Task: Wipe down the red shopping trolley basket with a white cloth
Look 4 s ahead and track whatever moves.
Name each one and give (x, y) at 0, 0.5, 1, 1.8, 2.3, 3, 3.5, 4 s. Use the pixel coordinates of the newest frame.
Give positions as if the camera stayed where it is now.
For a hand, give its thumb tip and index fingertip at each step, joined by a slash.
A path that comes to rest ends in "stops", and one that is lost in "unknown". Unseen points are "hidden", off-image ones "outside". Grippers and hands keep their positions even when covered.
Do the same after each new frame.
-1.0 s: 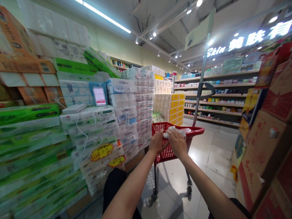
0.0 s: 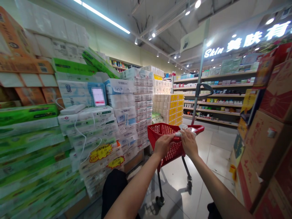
red shopping trolley: (171, 145) (168, 145) (167, 146) (166, 148) (166, 150) (169, 153) stops
white cloth: (182, 133) (180, 137) (187, 139) (195, 135) (195, 136) (188, 144) (174, 149) (199, 140)
left hand: (174, 143)/(175, 135) (175, 147)/(175, 137) (176, 149)/(177, 138) (174, 156)/(177, 140) (158, 154)/(160, 146) (164, 159)/(164, 151) stops
right hand: (183, 136)/(180, 130) (182, 141)/(178, 135) (181, 145)/(177, 137) (190, 142)/(188, 137) (194, 140)/(192, 135) (189, 148)/(186, 142) (174, 155)/(172, 148) (200, 145)/(197, 138)

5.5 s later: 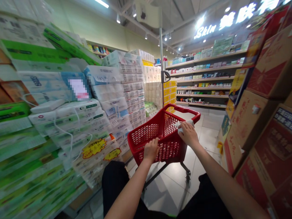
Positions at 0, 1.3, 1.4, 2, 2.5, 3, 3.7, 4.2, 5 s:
white cloth: (182, 125) (162, 140) (171, 134) (158, 145) (171, 136) (160, 145) (159, 148) (172, 141) (170, 140)
left hand: (160, 147)/(158, 138) (152, 150)/(150, 147) (154, 150)/(151, 147) (156, 153)/(154, 141) (159, 155)/(157, 140) (158, 156)/(156, 139) (154, 157)/(152, 140) (163, 161)/(159, 146) (157, 154)/(153, 150)
right hand: (180, 132)/(178, 128) (161, 142)/(159, 137) (169, 136)/(167, 131) (157, 150)/(153, 143) (170, 138)/(168, 134) (157, 151)/(153, 146) (153, 156)/(150, 152) (171, 139)/(171, 138) (169, 142)/(169, 137)

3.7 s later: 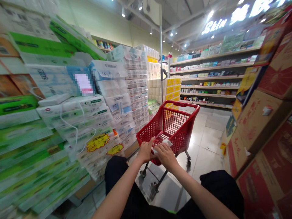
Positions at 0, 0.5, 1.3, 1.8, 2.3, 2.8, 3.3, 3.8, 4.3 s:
white cloth: (162, 145) (175, 139) (173, 138) (176, 136) (171, 139) (183, 127) (172, 137) (173, 141) (183, 138)
left hand: (157, 154)/(155, 137) (165, 158)/(162, 143) (160, 151)/(156, 147) (159, 150)/(156, 147) (157, 151)/(156, 147) (160, 152)/(158, 147) (161, 152)/(159, 147) (164, 153)/(162, 148) (163, 153)/(161, 148)
right hand: (156, 153)/(153, 149) (175, 137)/(174, 136) (173, 140)/(172, 135) (174, 139)/(172, 133) (172, 140)/(169, 134) (187, 135)/(187, 127) (177, 143)/(175, 136) (174, 146)/(174, 141) (184, 141)/(185, 138)

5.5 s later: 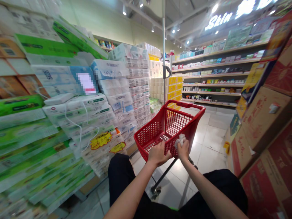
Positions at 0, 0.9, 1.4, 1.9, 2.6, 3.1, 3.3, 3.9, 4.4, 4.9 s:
white cloth: (180, 141) (189, 140) (168, 152) (170, 147) (171, 139) (171, 139) (172, 139) (164, 143) (173, 141) (164, 147)
left hand: (168, 151)/(165, 147) (171, 153)/(167, 149) (170, 151)/(166, 148) (171, 151)/(167, 146) (169, 154)/(167, 146) (168, 153)/(167, 143) (168, 152)/(165, 141) (162, 154)/(161, 146) (164, 155)/(161, 142) (163, 150)/(161, 145)
right hand: (179, 143)/(181, 141) (189, 142)/(192, 140) (166, 157)/(167, 153) unknown

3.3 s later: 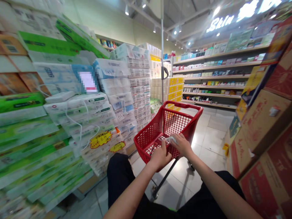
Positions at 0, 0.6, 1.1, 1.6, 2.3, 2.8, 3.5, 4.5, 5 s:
white cloth: (172, 140) (164, 143) (173, 141) (164, 148) (172, 145) (178, 144) (175, 144) (172, 137) (175, 145)
left hand: (167, 153)/(165, 141) (162, 154)/(160, 146) (163, 156)/(161, 142) (163, 150)/(161, 145) (166, 152)/(163, 142) (165, 152)/(166, 141) (167, 153)/(168, 139) (160, 140)/(165, 139) (170, 142)/(169, 143)
right hand: (171, 141)/(170, 137) (163, 143)/(164, 142) (173, 141)/(173, 138) (164, 151)/(164, 147) (174, 148)/(173, 143) (180, 150)/(178, 142) (177, 149)/(175, 141) (183, 146)/(179, 142) (178, 144)/(175, 144)

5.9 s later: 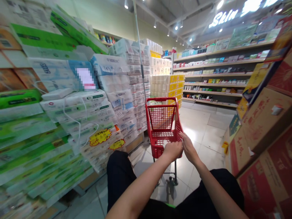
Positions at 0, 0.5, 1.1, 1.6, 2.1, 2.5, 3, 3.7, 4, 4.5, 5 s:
white cloth: (166, 144) (155, 146) (160, 144) (161, 142) (169, 150) (159, 138) (170, 148) (163, 138) (167, 139) (158, 133) (169, 139)
left hand: (182, 149)/(180, 147) (160, 147)/(161, 146) (167, 149)/(168, 148) (163, 144)/(165, 143) (176, 157)/(176, 153) (164, 141)/(166, 140) (179, 156)/(179, 153) (169, 142)/(169, 139) (178, 148)/(178, 144) (164, 136)/(165, 133) (184, 150)/(184, 145)
right hand: (183, 142)/(180, 134) (183, 141)/(178, 134) (168, 149)/(169, 149) (177, 151)/(176, 152) (182, 150)/(182, 153) (181, 150)/(180, 152) (186, 149)/(183, 150) (173, 149)/(174, 148) (177, 150)/(180, 150) (183, 151)/(188, 154) (183, 150)/(185, 152)

